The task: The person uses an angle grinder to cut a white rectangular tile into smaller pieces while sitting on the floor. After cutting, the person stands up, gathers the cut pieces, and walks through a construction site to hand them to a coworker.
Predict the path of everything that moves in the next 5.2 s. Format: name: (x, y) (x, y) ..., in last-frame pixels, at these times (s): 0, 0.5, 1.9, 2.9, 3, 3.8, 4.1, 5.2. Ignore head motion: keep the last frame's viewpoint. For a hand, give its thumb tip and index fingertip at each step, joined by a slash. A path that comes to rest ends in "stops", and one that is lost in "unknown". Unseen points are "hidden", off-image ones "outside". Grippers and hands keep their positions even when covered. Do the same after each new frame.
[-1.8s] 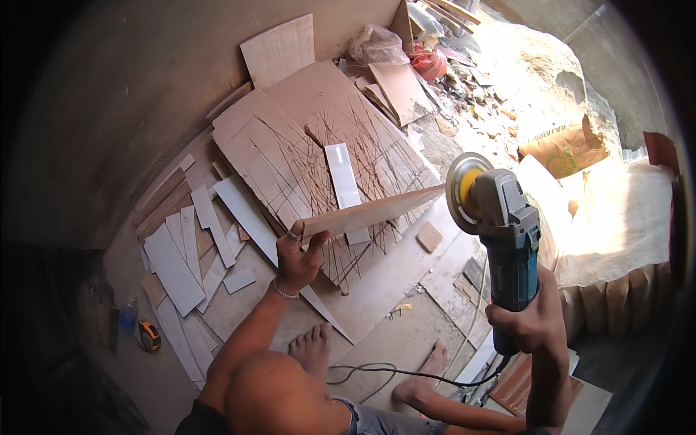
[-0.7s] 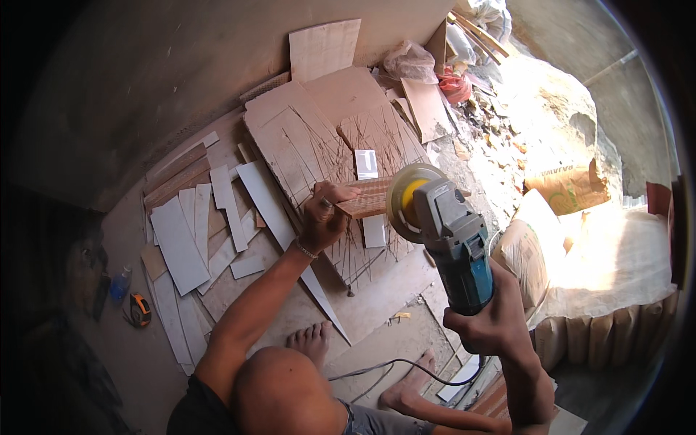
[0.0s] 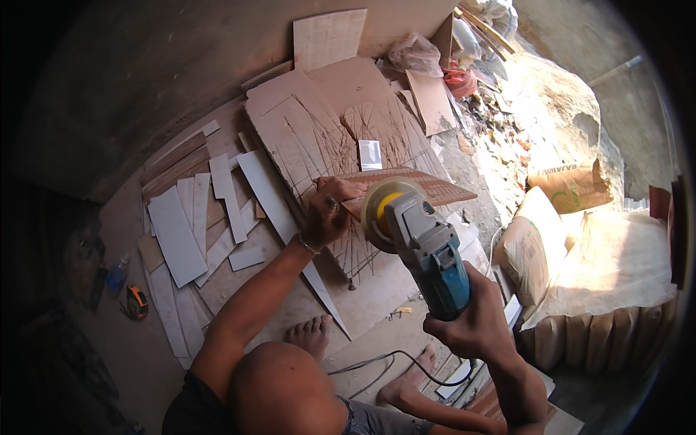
teal angle grinder: (428, 252) (439, 250) (512, 238) (492, 266) (493, 271) (498, 284) (496, 284) (500, 292)
large white embossed tile: (398, 185) (401, 186) (401, 187) (303, 223) (301, 223) (315, 196) (318, 196) (312, 194)
narrow white tile strip: (371, 158) (371, 158) (371, 158) (371, 158) (371, 158) (371, 158) (371, 158) (387, 194)
left hand: (359, 198)/(360, 195) (356, 197)/(358, 195) (353, 192)/(349, 188) (313, 164)/(289, 168) (317, 167)/(292, 168) (333, 144)/(318, 141) (333, 143)/(319, 136) (405, 151)/(381, 127)
right hand: (433, 316)/(444, 283) (439, 312)/(452, 286) (497, 267)/(505, 264) (476, 290)/(479, 288) (477, 296)/(479, 293) (480, 310)/(481, 305) (476, 312)/(479, 305) (481, 315)/(482, 310)

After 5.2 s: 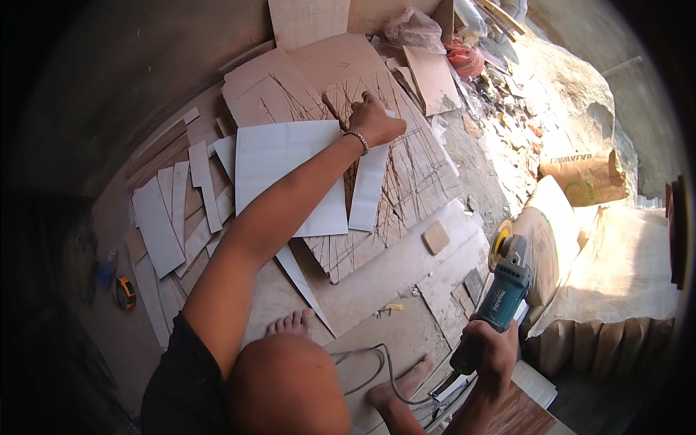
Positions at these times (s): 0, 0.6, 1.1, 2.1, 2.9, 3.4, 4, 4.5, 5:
teal angle grinder: (501, 298) (501, 274) (486, 267) (469, 271) (480, 272) (452, 241) (353, 191) (316, 205) (321, 148)
large white embossed tile: (287, 172) (287, 172) (287, 172) (296, 180) (351, 167) (356, 172) (371, 171) stops
narrow white tile strip: (370, 177) (186, 134) (167, 142) stops
left hand: (397, 129)/(370, 103) (139, 106)/(140, 109) (126, 144)/(133, 143) (247, 178)/(251, 198) (310, 164)/(300, 178) (315, 194)/(305, 183) (369, 286)/(371, 255) (302, 314)/(334, 292) (339, 165)/(326, 181)
right hand: (477, 325)/(479, 318) (480, 305)/(482, 299) (461, 302)/(467, 290) (444, 302)/(449, 294) (453, 303)/(457, 297) (425, 280)/(436, 272) (335, 237)/(364, 221) (305, 256)/(312, 224) (315, 190)/(337, 186)

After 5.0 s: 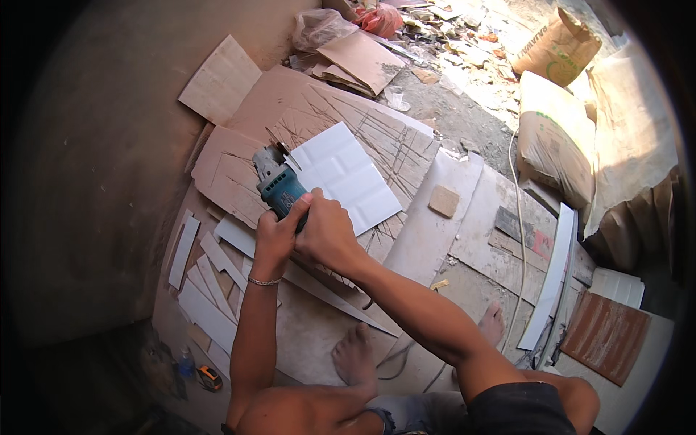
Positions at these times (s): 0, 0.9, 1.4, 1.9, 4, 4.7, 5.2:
teal angle grinder: (284, 194) (285, 164) stops
left hand: (304, 198)/(307, 215) (306, 166)/(298, 180) stops
right hand: (299, 229)/(317, 213) (299, 199)/(311, 185) (295, 199)/(309, 185) (295, 199)/(309, 187) stops

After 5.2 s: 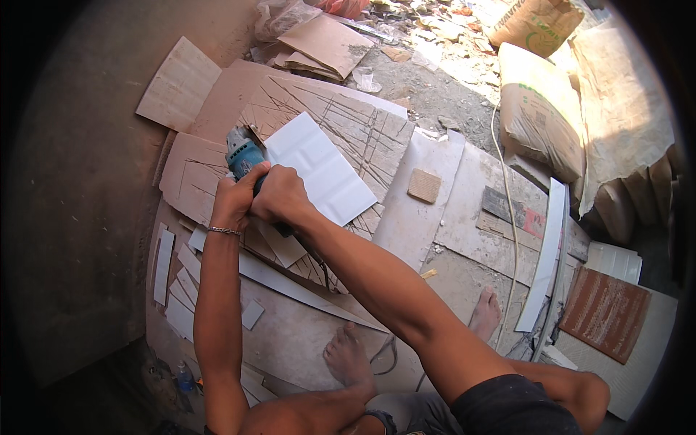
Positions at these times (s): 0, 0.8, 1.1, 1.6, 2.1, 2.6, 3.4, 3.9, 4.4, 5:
teal angle grinder: (247, 161) (247, 163) (248, 163) (248, 164) (248, 164) (250, 167) (251, 170) (252, 171) stops
left hand: (267, 163)/(262, 178) (268, 164)/(263, 179) (269, 165)/(264, 179) (269, 165)/(264, 181) (271, 167)/(265, 182) (272, 168)/(267, 183) (274, 171)/(270, 187) (275, 174)/(271, 190) stops
right hand: (262, 205)/(274, 189) (262, 206)/(274, 191) (258, 204)/(277, 191) (265, 209)/(275, 193) (261, 209)/(278, 194) (266, 211)/(278, 196) (265, 213)/(282, 199) (271, 219)/(282, 201) stops

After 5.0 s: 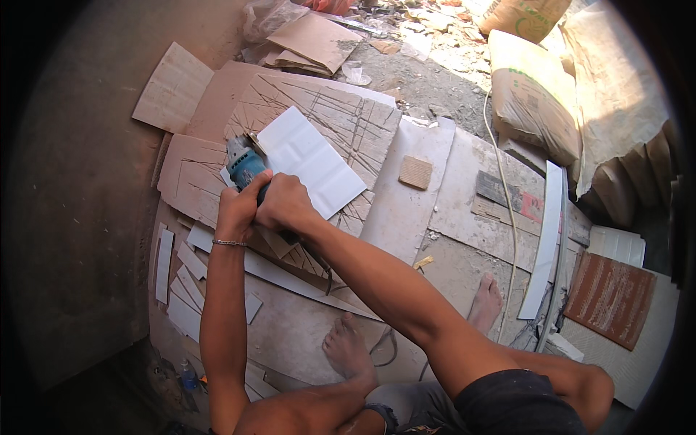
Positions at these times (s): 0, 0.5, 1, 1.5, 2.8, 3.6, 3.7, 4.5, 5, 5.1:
teal angle grinder: (246, 170) (247, 170) (248, 172) (250, 174) (254, 179) (255, 181) (256, 181) (257, 183) stops
left hand: (268, 171)/(265, 188) (269, 172)/(266, 189) (270, 173)/(267, 189) (272, 176)/(269, 192) (276, 181)/(272, 196) (278, 184)/(275, 197) stops
right hand: (262, 211)/(279, 198) (265, 212)/(279, 198) (264, 213)/(280, 200) (266, 216)/(283, 203) (269, 220)/(287, 207) (275, 225)/(286, 209) (274, 224)/(287, 209) (273, 225)/(290, 211) (277, 227)/(289, 212) (278, 228)/(289, 212)

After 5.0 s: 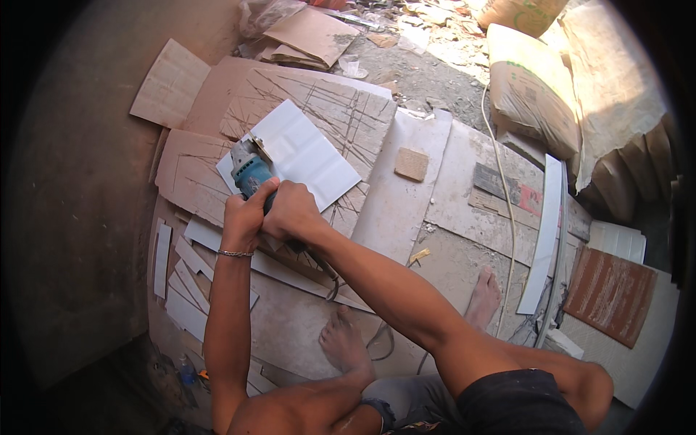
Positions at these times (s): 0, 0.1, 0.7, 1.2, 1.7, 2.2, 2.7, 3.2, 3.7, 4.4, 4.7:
teal angle grinder: (253, 177) (254, 179) (255, 181) (256, 182) (257, 184) (259, 186) (259, 186) (261, 188) stops
left hand: (274, 180)/(273, 194) (275, 180)/(273, 194) (277, 183)/(274, 196) (277, 184)/(275, 198) (278, 186)/(276, 199) (280, 188)/(277, 201) (280, 188)/(278, 201) (282, 191)/(280, 204) (283, 192)/(280, 204) stops
right hand: (272, 220)/(284, 204) (273, 220)/(285, 205) (275, 224)/(286, 208) (277, 228)/(289, 210) (279, 230)/(291, 210) (280, 231)/(292, 212) (279, 232)/(292, 212) (282, 232)/(294, 216) (278, 231)/(294, 215) (282, 235)/(296, 219) (284, 235)/(297, 219)

